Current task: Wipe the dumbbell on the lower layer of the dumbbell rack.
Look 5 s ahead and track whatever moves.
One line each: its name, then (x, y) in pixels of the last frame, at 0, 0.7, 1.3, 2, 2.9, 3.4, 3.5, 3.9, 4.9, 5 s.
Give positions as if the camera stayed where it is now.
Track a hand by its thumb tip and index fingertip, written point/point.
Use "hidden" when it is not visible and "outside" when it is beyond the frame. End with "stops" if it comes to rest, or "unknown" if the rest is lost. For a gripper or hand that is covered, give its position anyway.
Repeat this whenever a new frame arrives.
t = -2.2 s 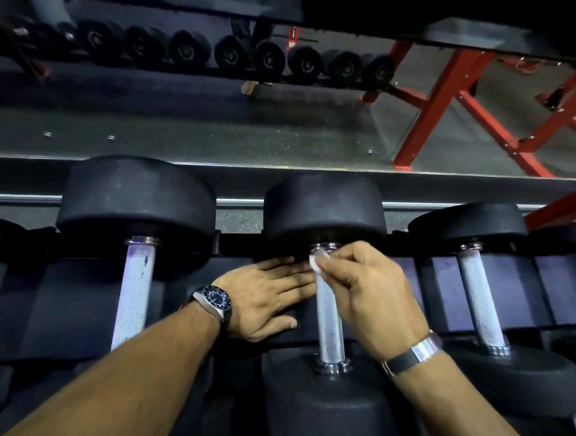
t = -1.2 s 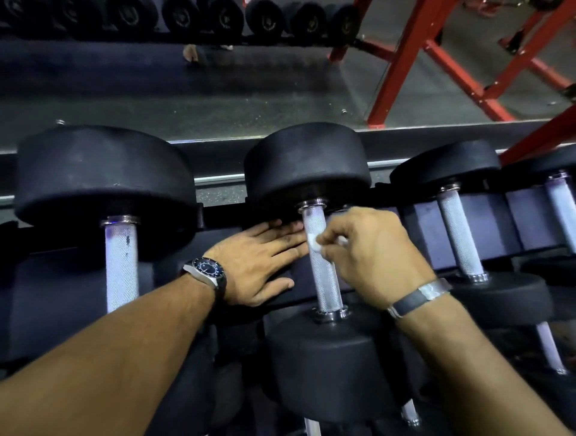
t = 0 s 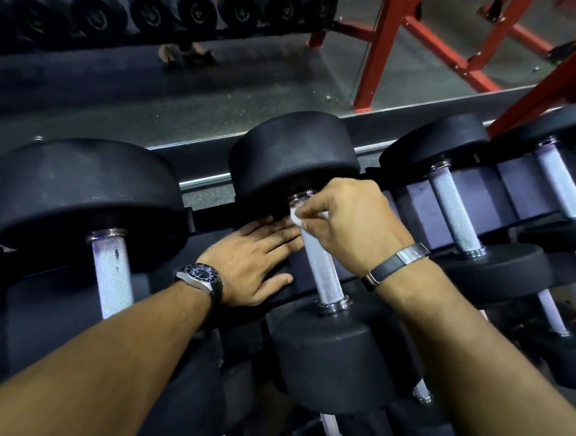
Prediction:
small white wipe: (297, 214) (318, 218) (328, 236) (335, 254) (335, 242) (300, 239) (321, 223) (300, 245) (307, 256) (305, 252)
left hand: (290, 272)/(298, 234) (290, 272)/(299, 233) (290, 272)/(297, 233) (290, 272)/(295, 233) (289, 272)/(295, 233) (288, 272)/(290, 236) (289, 272)/(293, 234) (282, 277)/(288, 239) (277, 277)/(287, 237) (277, 277)/(287, 238)
right hand: (298, 218)/(298, 217) (319, 224)/(315, 215) (323, 231)/(326, 230) (338, 252)/(322, 243) (328, 236)/(323, 238) (317, 246)/(294, 232) (319, 236)/(299, 221) (314, 250)/(292, 241) (322, 265)/(296, 251) (321, 265)/(299, 251)

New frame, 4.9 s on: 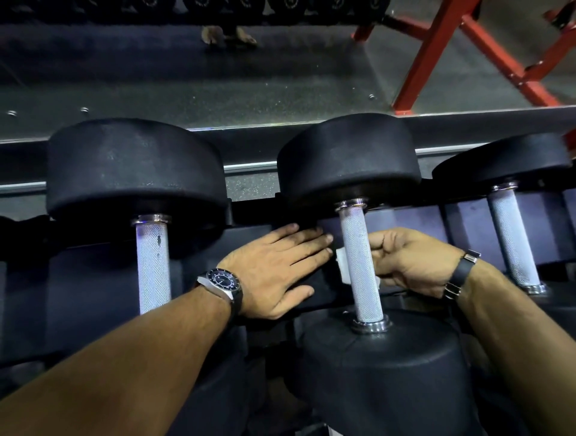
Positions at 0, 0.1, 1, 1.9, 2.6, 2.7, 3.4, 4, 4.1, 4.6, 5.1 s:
small white wipe: (345, 266) (342, 261) (390, 290) hidden hidden hidden hidden (350, 320) (333, 303) (310, 259) (231, 233)
left hand: (309, 283)/(323, 242) (309, 283)/(323, 243) (309, 284)/(324, 244) (310, 287)/(321, 247) (310, 286)/(318, 251) (309, 286)/(320, 250) (309, 284)/(316, 251) (308, 283)/(319, 244) (310, 286)/(321, 249) (312, 288)/(315, 276) (239, 287)/(240, 268)
right hand: (358, 278)/(334, 259) (358, 278)/(337, 260) (390, 293)/(367, 295) (333, 258)/(355, 272) (312, 271)/(329, 284) (329, 275)/(359, 297) (327, 263)/(349, 284) (338, 298)/(330, 304) (331, 291)/(315, 297) (321, 269)/(302, 242) (236, 240)/(237, 251)

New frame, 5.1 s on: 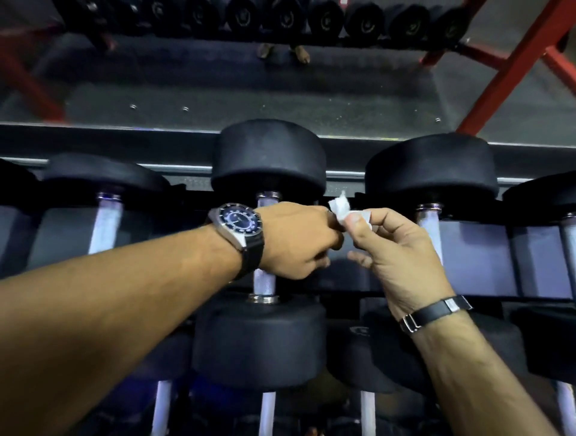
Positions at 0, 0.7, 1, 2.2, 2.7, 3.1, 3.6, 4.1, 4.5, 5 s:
small white wipe: (344, 209) (243, 217) (248, 208) (244, 238) (245, 260) (254, 250) (255, 208) (249, 288) (277, 215) (278, 225)
left hand: (333, 256)/(331, 244) (237, 268)/(253, 240) (236, 267)/(251, 237) (227, 266)/(249, 233) stops
right hand: (347, 215)/(347, 223) (253, 230)/(241, 217) (249, 222)/(249, 215) (253, 239)/(244, 235) (260, 257)/(245, 256) (270, 246)/(255, 246) (260, 218)/(257, 208) (259, 296)/(251, 291) (282, 215)/(280, 196) (282, 228)/(275, 225)

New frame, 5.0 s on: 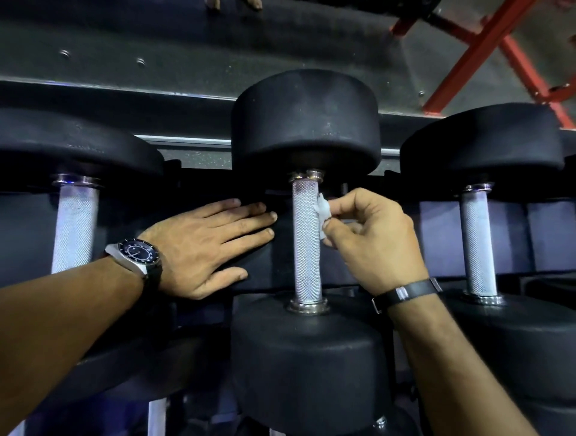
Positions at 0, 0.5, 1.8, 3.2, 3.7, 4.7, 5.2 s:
small white wipe: (322, 214) (324, 232) (327, 239) (325, 209) (289, 256) (336, 233) hidden
right hand: (325, 217)/(320, 215) (327, 238)/(327, 236) (314, 247)/(323, 256) (314, 230)/(303, 221) (302, 255)/(288, 247) (349, 230)/(323, 213) (288, 218)/(287, 213)

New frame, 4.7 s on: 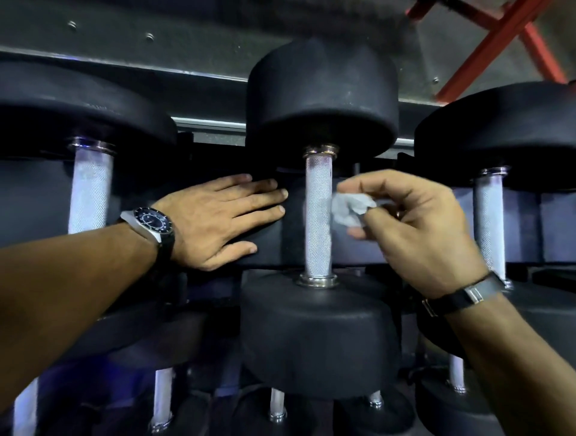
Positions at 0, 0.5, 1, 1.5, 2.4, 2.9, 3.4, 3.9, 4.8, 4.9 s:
small white wipe: (349, 209) hidden hidden hidden (266, 245) (283, 230) (161, 196) (97, 177) (55, 183) (56, 190)
left hand: (257, 238)/(278, 199) (257, 237)/(281, 199) (258, 238)/(281, 198) (258, 238)/(279, 198) (257, 238)/(279, 196) (255, 250)/(282, 201) (102, 225)/(122, 214) (63, 237)/(78, 203) (70, 234)/(105, 189) (70, 233)/(103, 189)
right hand: (362, 206)/(337, 187) (302, 189)/(300, 188) (297, 201)/(323, 218) (289, 223)/(305, 236) (259, 239)/(254, 232) (280, 235)/(280, 210) (168, 204)/(171, 169) (105, 180)/(98, 177) (49, 195)/(59, 177) (54, 191)/(61, 177)

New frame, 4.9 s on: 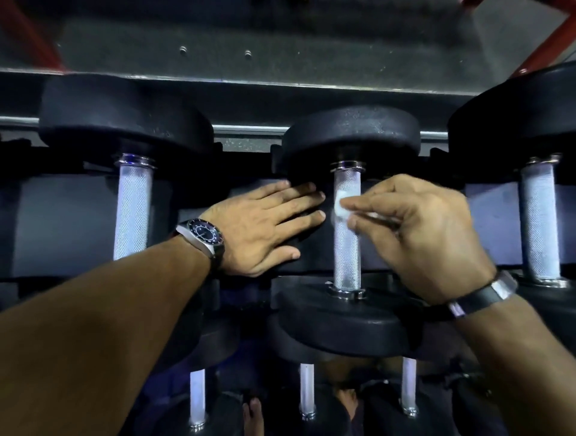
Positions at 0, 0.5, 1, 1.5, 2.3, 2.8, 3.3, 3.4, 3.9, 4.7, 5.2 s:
small white wipe: (344, 208) (339, 217) (340, 231) (336, 260) (345, 219) (382, 215) (368, 214) (368, 220) (367, 231) (368, 221) (372, 271)
right hand: (349, 209)/(343, 196) (342, 224)/(329, 213) (343, 241)/(333, 234) (341, 268)/(335, 264) (340, 227)/(334, 214) (383, 213)/(381, 209) (363, 203)/(357, 186) (361, 207)/(355, 189) (364, 219)/(357, 210) (368, 203)/(360, 211) (366, 259)/(354, 258)

